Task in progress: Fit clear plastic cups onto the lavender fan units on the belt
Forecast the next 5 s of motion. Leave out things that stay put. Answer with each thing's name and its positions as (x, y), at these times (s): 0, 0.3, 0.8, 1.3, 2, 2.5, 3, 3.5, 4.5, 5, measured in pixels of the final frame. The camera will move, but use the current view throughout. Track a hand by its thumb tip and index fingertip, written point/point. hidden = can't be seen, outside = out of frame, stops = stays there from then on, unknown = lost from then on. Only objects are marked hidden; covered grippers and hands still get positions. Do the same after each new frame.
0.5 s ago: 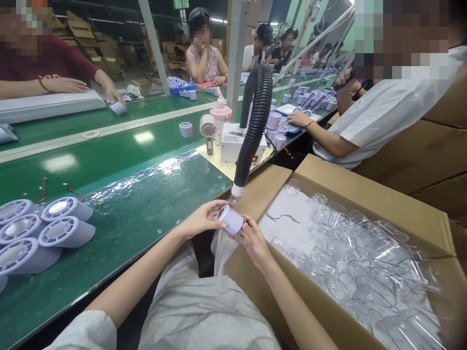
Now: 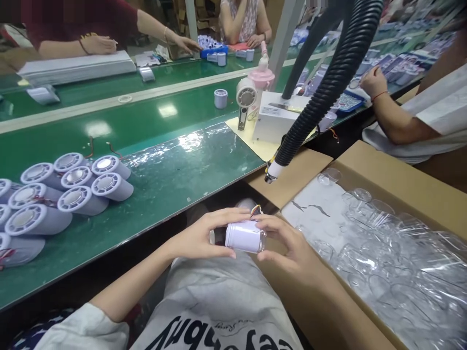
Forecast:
lavender fan unit: (242, 236) (242, 241) (240, 244) (245, 220) (259, 202) (245, 234) (242, 243) (240, 242) (153, 102) (159, 117)
clear plastic cup: (250, 237) (250, 241) (247, 246) (252, 224) (264, 207) (249, 235) (245, 244) (244, 243) (154, 106) (159, 119)
lavender fan unit: (111, 187) (111, 187) (111, 187) (111, 187) (111, 187) (111, 187) (111, 187) (111, 187) (111, 187) (101, 190)
left hand: (235, 262)/(254, 216) (234, 269)/(253, 220) (231, 270)/(249, 224) (239, 240)/(248, 197) (256, 217)/(266, 190) (241, 255)/(247, 213) (234, 267)/(241, 218) (234, 273)/(237, 218) (173, 103)/(167, 103) (135, 159)/(107, 167)
right hand: (257, 253)/(255, 228) (258, 243)/(253, 227) (255, 223)/(250, 242) (257, 210)/(243, 230) (266, 194)/(254, 210) (259, 256)/(253, 230) (252, 262)/(245, 237) (247, 270)/(250, 237) (344, 213)/(344, 211) unknown

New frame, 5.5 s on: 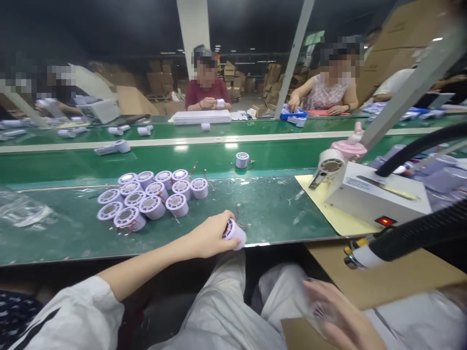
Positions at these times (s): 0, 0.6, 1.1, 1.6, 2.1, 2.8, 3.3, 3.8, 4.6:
lavender fan unit: (234, 234) (277, 298) (291, 297) (293, 302) (293, 304) (293, 310) (294, 301) (341, 277) (319, 316)
clear plastic cup: (318, 309) (301, 300) (302, 303) (304, 309) (303, 310) (303, 316) (303, 309) (342, 286) (331, 328)
left hand: (238, 244)/(236, 226) (291, 304)/(294, 302) (291, 327)/(299, 280) (288, 339)/(305, 280) (286, 340)/(305, 283) (283, 344)/(307, 289) (290, 330)/(301, 272) (346, 284)/(354, 265) outside/(335, 298)
right hand: (310, 317)/(297, 285) (294, 321)/(291, 311) (313, 298)/(313, 315) (309, 335)/(307, 299) (313, 321)/(306, 296) (315, 291)/(301, 310) (310, 288)/(290, 316) (337, 274)/(327, 283) (336, 302)/(325, 346)

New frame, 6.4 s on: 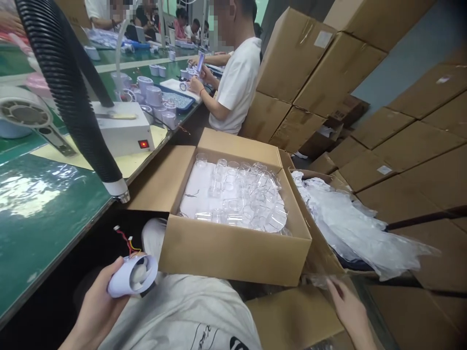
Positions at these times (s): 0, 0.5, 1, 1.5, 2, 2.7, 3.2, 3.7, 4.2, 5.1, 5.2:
lavender fan unit: (133, 275) (112, 299) (107, 309) (104, 318) (109, 301) (107, 302) (105, 309) (107, 316) (115, 290) (124, 267) (118, 282)
clear plastic cup: hidden hidden (139, 264) (132, 265) (122, 289) (114, 296) (115, 301) (118, 306) (127, 284) (133, 264) (128, 277)
left hand: (133, 259)/(138, 258) (108, 271)/(120, 273) (115, 290)/(125, 285) (106, 293)/(118, 294) (128, 318)/(122, 265) (110, 329)/(108, 271) (111, 346)/(104, 277) outside/(102, 286) (112, 323)/(102, 257) (122, 298)/(121, 240) (118, 320)/(116, 253)

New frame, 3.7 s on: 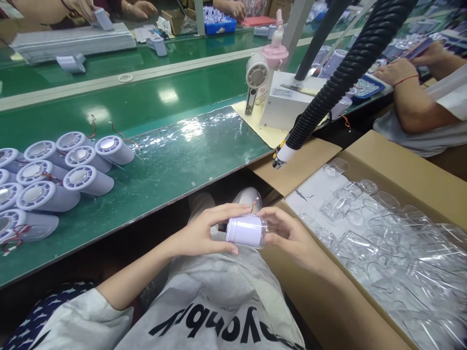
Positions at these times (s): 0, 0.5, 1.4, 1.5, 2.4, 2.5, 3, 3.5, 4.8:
lavender fan unit: (244, 230) (247, 218) (254, 211) (253, 218) (246, 232) (246, 233) (245, 235) (244, 235) (243, 231)
clear plastic cup: (252, 231) (254, 222) (260, 214) (259, 221) (253, 233) (253, 234) (253, 237) (252, 237) (247, 232)
left hand: (237, 258)/(254, 211) (243, 237)/(249, 191) (252, 228)/(263, 188) (249, 240)/(261, 195) (239, 262)/(256, 208) (238, 261)/(256, 210) (234, 265)/(256, 215) (237, 262)/(254, 217) (243, 241)/(248, 211)
right hand: (260, 235)/(256, 219) (266, 210)/(257, 211) (277, 212)/(272, 204) (277, 219)/(271, 210) (262, 254)/(262, 228) (262, 251)/(261, 224) (265, 219)/(257, 226) (258, 215)/(238, 239) (251, 250)/(246, 222)

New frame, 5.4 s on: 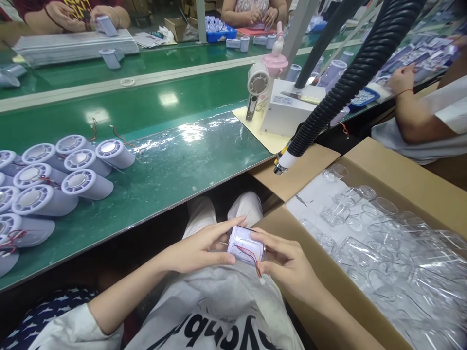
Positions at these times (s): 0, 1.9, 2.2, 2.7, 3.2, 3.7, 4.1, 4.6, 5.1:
lavender fan unit: (246, 245) (140, 103) stops
clear plastic cup: (249, 246) (143, 109) stops
lavender fan unit: (115, 154) (106, 156) (181, 203) (222, 228) (222, 225) (216, 237) (222, 226) (230, 230) (230, 233)
clear plastic cup: hidden hidden (234, 219) (247, 219) (244, 221) (242, 220) (245, 227) (239, 230) (239, 234)
left hand: (239, 262)/(250, 217) (135, 158)/(119, 134) (187, 178)/(196, 190) (233, 225)/(236, 224) (232, 221)/(237, 220) (229, 220)/(231, 230) (232, 225)/(234, 217) (233, 248)/(240, 213) (230, 257)/(239, 212)

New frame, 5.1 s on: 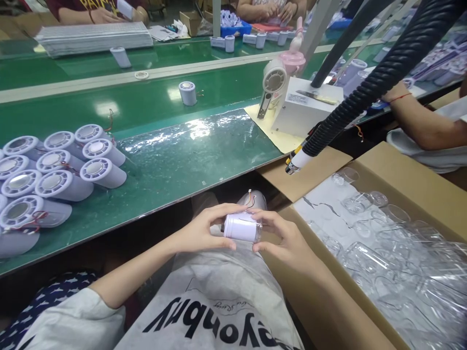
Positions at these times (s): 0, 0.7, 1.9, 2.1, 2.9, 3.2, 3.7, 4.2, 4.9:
lavender fan unit: (240, 227) (242, 231) (263, 200) (279, 190) (268, 211) (266, 217) (260, 218) (257, 220) (257, 223)
clear plastic cup: (248, 229) (250, 232) (269, 206) (283, 197) (284, 219) (288, 226) (282, 226) (281, 228) (280, 230)
left hand: (238, 251)/(248, 208) (236, 257)/(252, 212) (260, 213)/(266, 179) (281, 193)/(286, 171) (261, 224)/(278, 208) (258, 231)/(275, 231) (255, 233)/(269, 222) (251, 237)/(263, 230) (249, 243)/(255, 196)
right hand: (251, 245)/(250, 219) (257, 233)/(253, 219) (273, 197)/(258, 210) (285, 190)/(275, 200) (289, 202)/(283, 225) (289, 206)/(286, 234) (283, 206)/(283, 237) (280, 209)/(284, 241) (280, 211)/(281, 243)

